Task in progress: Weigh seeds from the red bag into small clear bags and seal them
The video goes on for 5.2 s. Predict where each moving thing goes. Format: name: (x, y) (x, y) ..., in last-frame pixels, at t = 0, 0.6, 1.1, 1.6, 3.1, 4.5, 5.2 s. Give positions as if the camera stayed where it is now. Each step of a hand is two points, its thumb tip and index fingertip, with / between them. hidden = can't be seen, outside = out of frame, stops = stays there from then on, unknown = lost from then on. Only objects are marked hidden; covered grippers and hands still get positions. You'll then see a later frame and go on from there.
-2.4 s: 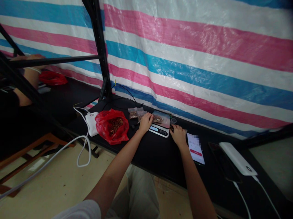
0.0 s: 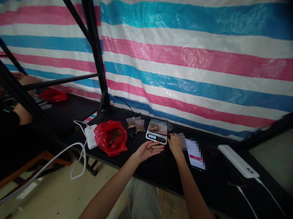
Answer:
left hand: (152, 141)/(160, 143) (150, 141)/(156, 141) (150, 142)/(156, 141) (150, 141)/(153, 141) (151, 141)/(155, 144) (120, 124)/(116, 131) (150, 155)/(149, 164)
right hand: (169, 138)/(169, 135) (169, 137)/(168, 137) (171, 141)/(170, 141) (150, 145)/(147, 144) (152, 145)/(149, 144) (160, 147)/(157, 146) (164, 126)/(164, 129)

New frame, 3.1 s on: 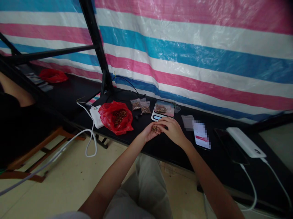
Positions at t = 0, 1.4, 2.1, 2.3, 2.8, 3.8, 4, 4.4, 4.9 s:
small clear zip bag of seeds: (163, 109) (163, 109) (163, 109) (163, 108) (173, 110) (159, 125) (159, 128) stops
left hand: (157, 122)/(161, 125) (124, 105)/(120, 112) (157, 135)/(156, 143) (156, 126)/(156, 134) (156, 123)/(157, 130) (157, 120)/(156, 121) (156, 119)/(156, 123) (156, 120)/(155, 120) (155, 119)/(154, 120)
right hand: (158, 126)/(155, 124) (166, 128)/(163, 127) (172, 108)/(171, 111) (170, 109)/(170, 112) (176, 109)/(176, 109) (164, 121)/(163, 121) stops

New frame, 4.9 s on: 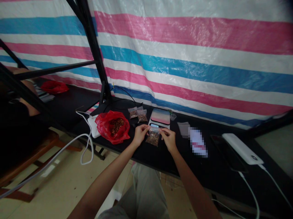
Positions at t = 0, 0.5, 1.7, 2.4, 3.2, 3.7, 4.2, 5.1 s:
small clear zip bag of seeds: (153, 136) (154, 140) (156, 142) (140, 115) stops
small clear zip bag: hidden hidden hidden (186, 129) (168, 132) (161, 133) (163, 129) (160, 127)
left hand: (151, 127)/(150, 128) (153, 130)/(153, 132) (156, 134)/(155, 136) (151, 123)/(155, 122) (161, 132)/(159, 133) (160, 131)/(156, 134) (160, 131)/(160, 133) (160, 133)/(160, 137)
right hand: (160, 130)/(158, 131) (157, 132)/(157, 133) (158, 133)/(156, 134) (187, 134)/(185, 135) (175, 126)/(172, 125) (158, 137)/(158, 136) (163, 134)/(162, 134) (162, 135)/(161, 134)

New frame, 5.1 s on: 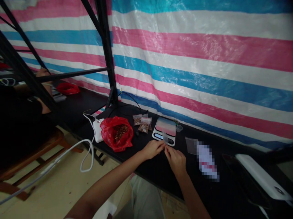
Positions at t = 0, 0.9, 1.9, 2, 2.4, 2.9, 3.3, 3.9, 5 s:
small clear zip bag: (165, 139) (170, 142) (165, 148) (165, 148) (164, 146) (163, 147) (164, 145) (165, 128) (165, 128)
small clear plastic scoop cup: (179, 128) (179, 128) (179, 128) (179, 128) (179, 128) (179, 128) (179, 128) (179, 128) (123, 136)
left hand: (164, 146)/(164, 150) (165, 147)/(166, 147) (169, 155)/(169, 141) (169, 155)/(168, 141) (166, 152)/(166, 141) (168, 153)/(165, 140) (168, 152)/(167, 138) (160, 140)/(160, 132) (122, 129)/(120, 125)
right hand: (167, 149)/(165, 147) (171, 149)/(170, 147) (168, 146)/(167, 145) (167, 146)/(166, 145) (165, 150)/(164, 148) (165, 148)/(163, 146) (166, 146)/(165, 143) (184, 128)/(182, 127) (122, 140)/(121, 133)

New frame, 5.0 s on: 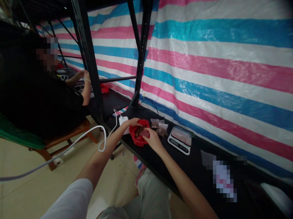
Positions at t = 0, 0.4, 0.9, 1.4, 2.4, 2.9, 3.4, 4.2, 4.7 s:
small clear plastic scoop cup: (145, 133) (143, 134) (144, 132) (146, 131) (144, 129) (145, 129) (148, 128) (204, 150) (203, 145)
left hand: (143, 127)/(141, 124) (142, 123)/(137, 126) (143, 119)/(142, 122) (141, 120)/(140, 122) (143, 120)/(143, 122) (145, 121)/(144, 123) (141, 117)/(139, 118) (187, 142)/(189, 131) (189, 142)/(189, 134)
right hand: (144, 136)/(144, 130) (143, 137)/(144, 133) (143, 134)/(144, 130) (143, 134)/(144, 129) (143, 132)/(144, 127) (143, 132)/(144, 127) (147, 131)/(148, 126) (198, 149)/(203, 145) (197, 146)/(201, 141)

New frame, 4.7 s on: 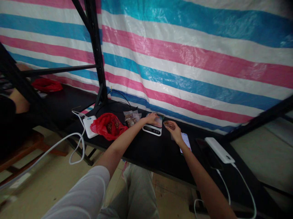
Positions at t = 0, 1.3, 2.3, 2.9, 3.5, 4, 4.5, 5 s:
small clear zip bag: (157, 120) (158, 115) (153, 121) stops
small clear plastic scoop cup: (169, 125) (162, 112) (161, 120) (162, 124) (147, 131) (113, 136) (124, 131) (121, 126)
red plastic bag of seeds: (108, 126) (108, 126) (108, 126) (108, 126) (108, 126) (108, 130) (114, 129) (115, 129)
left hand: (160, 125)/(160, 118) (163, 117)/(160, 110) (157, 116)/(162, 114) (159, 119)/(162, 117) (137, 116)/(138, 111) (115, 122)/(116, 121) (119, 116)/(120, 116) (118, 120)/(115, 124)
right hand: (166, 126)/(168, 122) (164, 114)/(160, 111) (159, 123)/(156, 117) (163, 125)/(159, 120) (147, 133)/(145, 127) (111, 140)/(112, 134) (124, 135)/(124, 128) (122, 128)/(123, 124)

